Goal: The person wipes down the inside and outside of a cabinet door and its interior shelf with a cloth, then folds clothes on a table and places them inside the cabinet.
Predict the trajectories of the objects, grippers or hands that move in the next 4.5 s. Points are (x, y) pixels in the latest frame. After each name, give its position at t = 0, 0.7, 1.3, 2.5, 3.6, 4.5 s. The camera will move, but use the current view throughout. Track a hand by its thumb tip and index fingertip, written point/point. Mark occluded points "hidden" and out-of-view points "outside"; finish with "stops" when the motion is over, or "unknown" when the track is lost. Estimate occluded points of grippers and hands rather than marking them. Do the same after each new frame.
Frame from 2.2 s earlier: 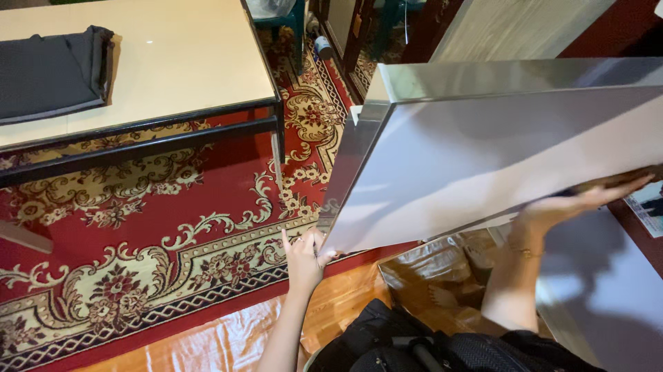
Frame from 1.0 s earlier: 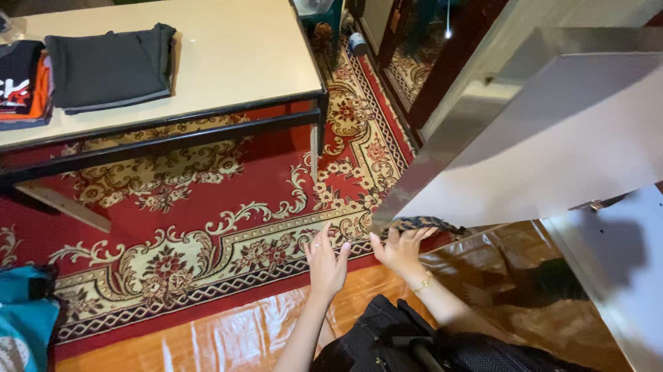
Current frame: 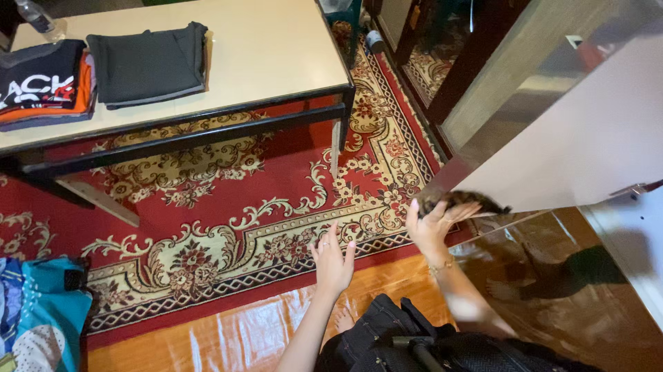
white cabinet door: (575, 139) (554, 120) (568, 103) (497, 95) (388, 92) (371, 122)
dark brown checkered cloth: (461, 202) (428, 209) (578, 150) (589, 209) (600, 219) (540, 206)
left hand: (352, 243)/(334, 222) (357, 246)/(340, 221) (412, 225)/(385, 191) (409, 224)/(400, 195) (474, 229)/(465, 191) (499, 226)/(524, 197)
right hand: (412, 199)/(445, 199) (383, 213)/(418, 199) (498, 160)/(579, 140) (657, 215)/(621, 183) (559, 223)/(571, 196) (516, 216)/(522, 192)

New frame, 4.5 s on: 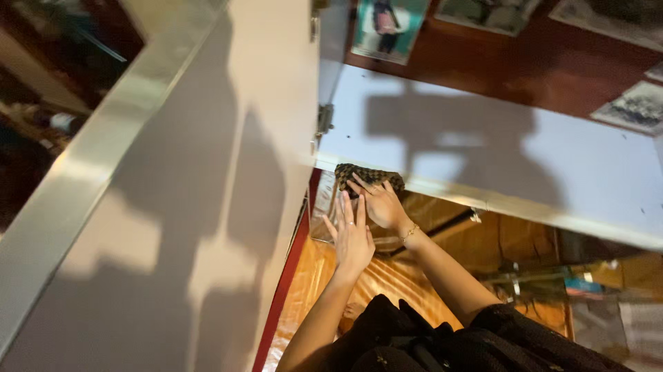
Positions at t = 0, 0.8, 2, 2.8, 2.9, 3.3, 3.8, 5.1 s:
dark brown checkered cloth: (370, 181) (465, 220) (534, 200) (499, 176) (480, 173) (408, 145) (349, 104) (435, 190)
left hand: (365, 229)/(359, 195) (408, 237)/(412, 205) (493, 224)/(481, 198) (502, 202)/(488, 174) (510, 203)/(502, 178) (407, 166)/(395, 142) (356, 122)/(339, 107) (415, 218)/(422, 205)
right hand: (364, 202)/(350, 181) (457, 240)/(455, 215) (513, 219)/(507, 206) (479, 208)/(479, 183) (471, 206)/(473, 178) (504, 176)/(513, 166) (500, 174)/(508, 159) (496, 195)/(513, 175)

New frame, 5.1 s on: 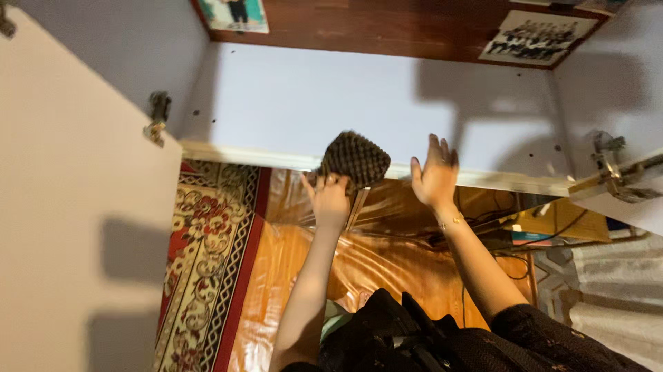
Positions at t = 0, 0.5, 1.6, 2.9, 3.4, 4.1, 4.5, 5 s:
dark brown checkered cloth: (354, 160) (346, 280) outside outside outside outside outside outside
left hand: (335, 193)/(343, 178) (352, 296)/(348, 290) outside outside outside outside outside outside
right hand: (415, 161)/(433, 137) (384, 205)/(380, 199) outside outside outside outside outside outside

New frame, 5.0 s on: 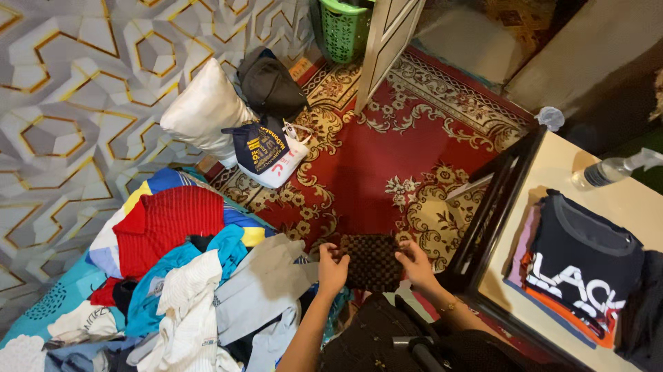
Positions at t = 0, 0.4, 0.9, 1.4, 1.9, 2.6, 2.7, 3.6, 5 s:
dark brown checkered cloth: (370, 261) (370, 225) (400, 189) (430, 154) (456, 133) (498, 140) (503, 141) (525, 165) (548, 167)
clear spray bottle: (607, 172) (607, 172) (607, 172) (607, 172) (607, 172) (607, 172) (607, 172) (607, 172) (583, 142)
left hand: (347, 255)/(335, 247) (349, 217)/(340, 207) (383, 177)/(375, 171) (413, 144)/(412, 138) (448, 117)/(446, 115) (494, 127)/(492, 124) (501, 126)/(500, 124) (524, 154)/(525, 154) (553, 158)/(555, 160)
right hand: (396, 253)/(398, 248) (396, 221)/(396, 219) (423, 185)/(425, 184) (451, 154)/(455, 159) (474, 138)/(478, 139) (513, 145)/(516, 147) (516, 148)/(520, 150) (544, 175)/(548, 181) (563, 149)/(580, 161)

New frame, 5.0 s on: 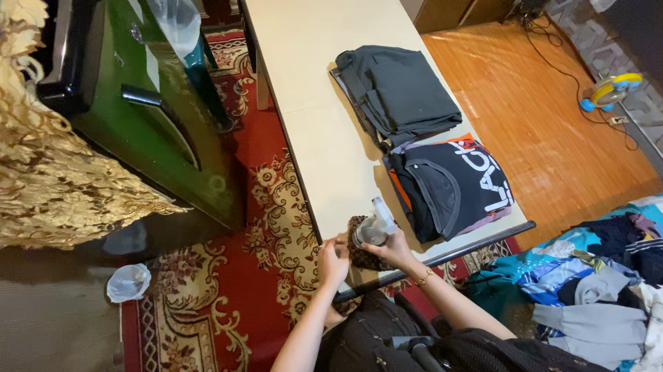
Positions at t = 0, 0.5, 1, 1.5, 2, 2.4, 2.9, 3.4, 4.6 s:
dark brown checkered cloth: (366, 248) (381, 261) stops
clear spray bottle: (373, 229) (379, 255) stops
left hand: (343, 249)/(342, 246) (455, 339)/(461, 349) (480, 367)/(481, 366) (456, 361)/(456, 354) outside outside (458, 344)/(463, 334) (507, 290)/(514, 282) (488, 247)/(485, 243)
right hand: (363, 245)/(371, 221) (411, 249)/(418, 220) (487, 288)/(486, 273) outside outside outside outside (567, 306)/(558, 299) (481, 171)/(485, 171)

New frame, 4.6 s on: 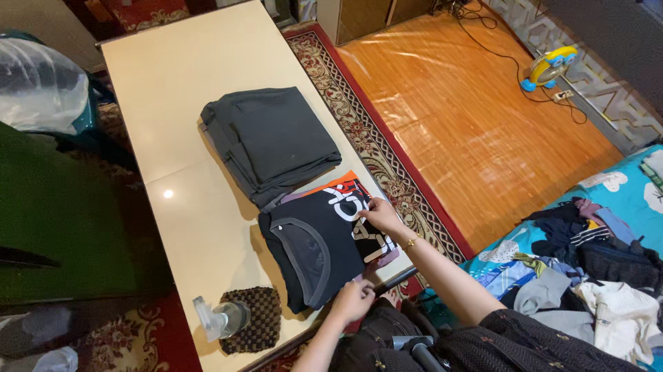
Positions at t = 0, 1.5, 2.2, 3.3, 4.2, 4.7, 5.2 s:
folded black T-shirt with white BLACK lettering: (324, 243) (526, 280) (608, 238) (594, 103) (637, 28) outside outside
left hand: (372, 295)/(373, 289) (496, 267)/(494, 250) (564, 218)/(544, 205) (543, 106)/(533, 105) (593, 40)/(579, 50) (572, 3)/(563, 12) outside
right hand: (360, 213)/(368, 209) (557, 291)/(524, 275) (608, 272)/(600, 272) (611, 129)/(608, 126) (639, 53)/(631, 54) (616, 17)/(611, 20) outside

